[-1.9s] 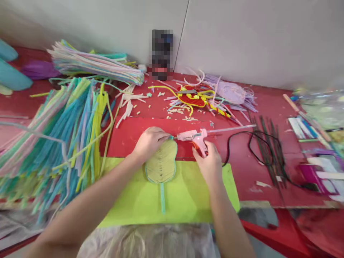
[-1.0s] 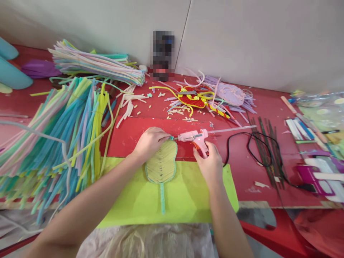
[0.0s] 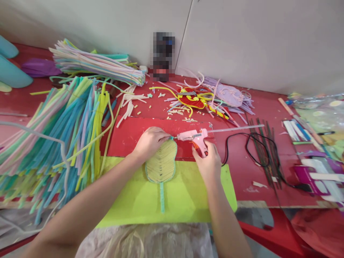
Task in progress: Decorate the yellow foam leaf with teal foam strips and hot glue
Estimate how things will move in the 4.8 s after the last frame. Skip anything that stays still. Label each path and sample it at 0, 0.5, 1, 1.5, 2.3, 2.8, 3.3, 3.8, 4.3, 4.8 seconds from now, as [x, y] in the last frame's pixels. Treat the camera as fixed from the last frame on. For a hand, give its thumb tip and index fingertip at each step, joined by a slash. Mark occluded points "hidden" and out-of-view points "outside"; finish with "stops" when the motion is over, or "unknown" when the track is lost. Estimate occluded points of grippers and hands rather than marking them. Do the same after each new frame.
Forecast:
pink hot glue gun: [196, 137] [217, 136] [226, 136] [226, 137] stops
left hand: [169, 137]/[171, 137] [169, 140]/[171, 139] [168, 142]/[172, 142] [165, 143]/[171, 143] [166, 142]/[170, 133] [164, 141]/[167, 134] [164, 138]/[166, 134] [162, 134]/[165, 128] [161, 132]/[167, 129] [161, 133]/[167, 131]
right hand: [195, 148]/[202, 141] [210, 146]/[219, 143] [217, 144]/[225, 146] [220, 142]/[227, 145] [180, 132]/[179, 137] [172, 139]/[171, 142] [170, 140]/[170, 140] [171, 140]/[171, 146] [173, 137]/[169, 140] [171, 137]/[166, 137]

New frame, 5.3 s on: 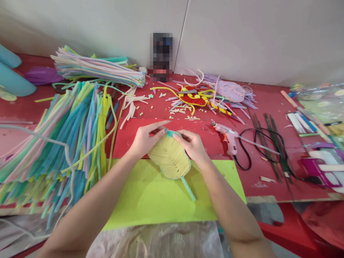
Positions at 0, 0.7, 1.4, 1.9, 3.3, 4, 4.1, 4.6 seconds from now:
left hand: [165, 131]/[168, 123] [168, 134]/[168, 133] [168, 135]/[169, 132] [166, 134]/[169, 132] [169, 136]/[172, 131] [169, 137]/[172, 130] [169, 137]/[171, 130] [169, 137]/[171, 134]

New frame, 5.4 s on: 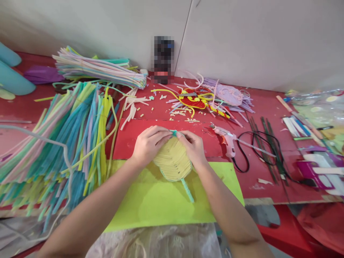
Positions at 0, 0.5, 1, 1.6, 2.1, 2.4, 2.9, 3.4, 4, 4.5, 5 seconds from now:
yellow leaf-shaped fan with teal trim and stem: [173, 159] [172, 158] [171, 160] [169, 160] [169, 161] [169, 162] [169, 163] [170, 163] [176, 135] [176, 108] [175, 112]
left hand: [169, 137]/[172, 135] [168, 135]/[167, 133] [169, 135]/[168, 136] [169, 136]/[167, 139] [169, 137]/[167, 140] [170, 138]/[168, 141] [169, 137]/[167, 142] [169, 137]/[167, 141] [166, 154]/[189, 158] unknown
right hand: [177, 135]/[175, 137] [178, 134]/[176, 140] [174, 138]/[172, 140] [174, 139]/[173, 141] [172, 140]/[173, 142] [173, 139]/[173, 143] [174, 139]/[173, 143] [174, 139]/[173, 143] [193, 124]/[190, 126] [198, 101]/[196, 102] [196, 110]/[193, 109]

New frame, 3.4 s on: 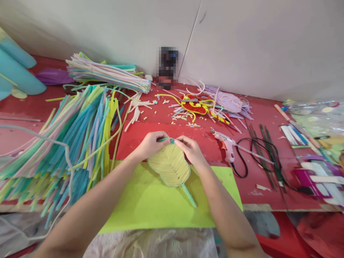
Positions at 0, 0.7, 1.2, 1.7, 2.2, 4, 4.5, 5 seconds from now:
yellow leaf-shaped fan with teal trim and stem: [171, 165] [178, 138] [178, 113] [178, 116] [170, 140] [165, 129] stops
pink hot glue gun: [227, 142] [227, 142] [227, 142] [227, 142] [227, 142] [229, 141] [217, 129] [199, 137]
left hand: [171, 140]/[169, 144] [172, 154]/[192, 158] unknown
right hand: [176, 142]/[175, 145] [194, 128]/[191, 130] [200, 107]/[198, 108] [198, 116]/[195, 114] [185, 122]/[180, 122] [233, 141]/[232, 147] [215, 135]/[220, 135] [195, 146]/[206, 140]

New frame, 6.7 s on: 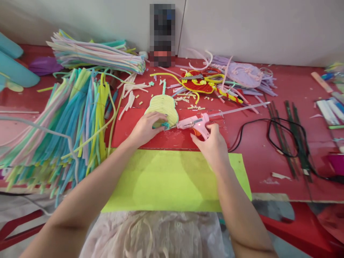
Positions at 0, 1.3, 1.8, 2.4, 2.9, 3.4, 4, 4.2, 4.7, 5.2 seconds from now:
pink hot glue gun: [197, 124] [193, 124] [193, 124] [195, 124] [208, 119] [229, 116] [227, 119] stops
left hand: [165, 127]/[168, 121] [164, 127]/[167, 123] [164, 126]/[167, 123] [164, 127]/[166, 123] [164, 127]/[167, 119] [164, 127]/[166, 119] [164, 127]/[166, 119] [163, 127]/[166, 119] [164, 126]/[166, 118] [161, 124]/[167, 113]
right hand: [192, 135]/[205, 130] [191, 136]/[200, 130] [192, 137]/[200, 131] [193, 136]/[202, 130] [201, 131]/[214, 127] [220, 124]/[234, 126] [235, 118]/[238, 121] [200, 127]/[199, 125] [172, 139]/[166, 135] [173, 138]/[167, 134]

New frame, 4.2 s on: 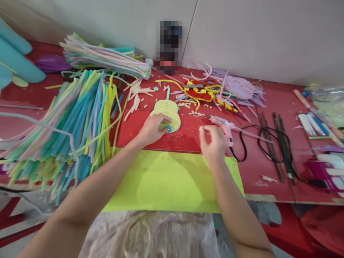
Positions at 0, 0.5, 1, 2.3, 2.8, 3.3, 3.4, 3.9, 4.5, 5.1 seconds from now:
left hand: [167, 129]/[170, 123] [167, 128]/[171, 121] [165, 127]/[172, 117] [163, 127]/[171, 118] [163, 127]/[171, 118] [163, 127]/[170, 125] [163, 127]/[170, 125] [161, 125]/[167, 124] [165, 130]/[167, 127] [166, 130]/[167, 126]
right hand: [202, 131]/[201, 130] [176, 141]/[170, 137] [176, 140]/[171, 136] [177, 137]/[171, 130] [180, 137]/[172, 132] [179, 139]/[170, 137] [178, 140]/[170, 137] [179, 139]/[170, 136] [182, 136]/[173, 128] [181, 138]/[173, 132]

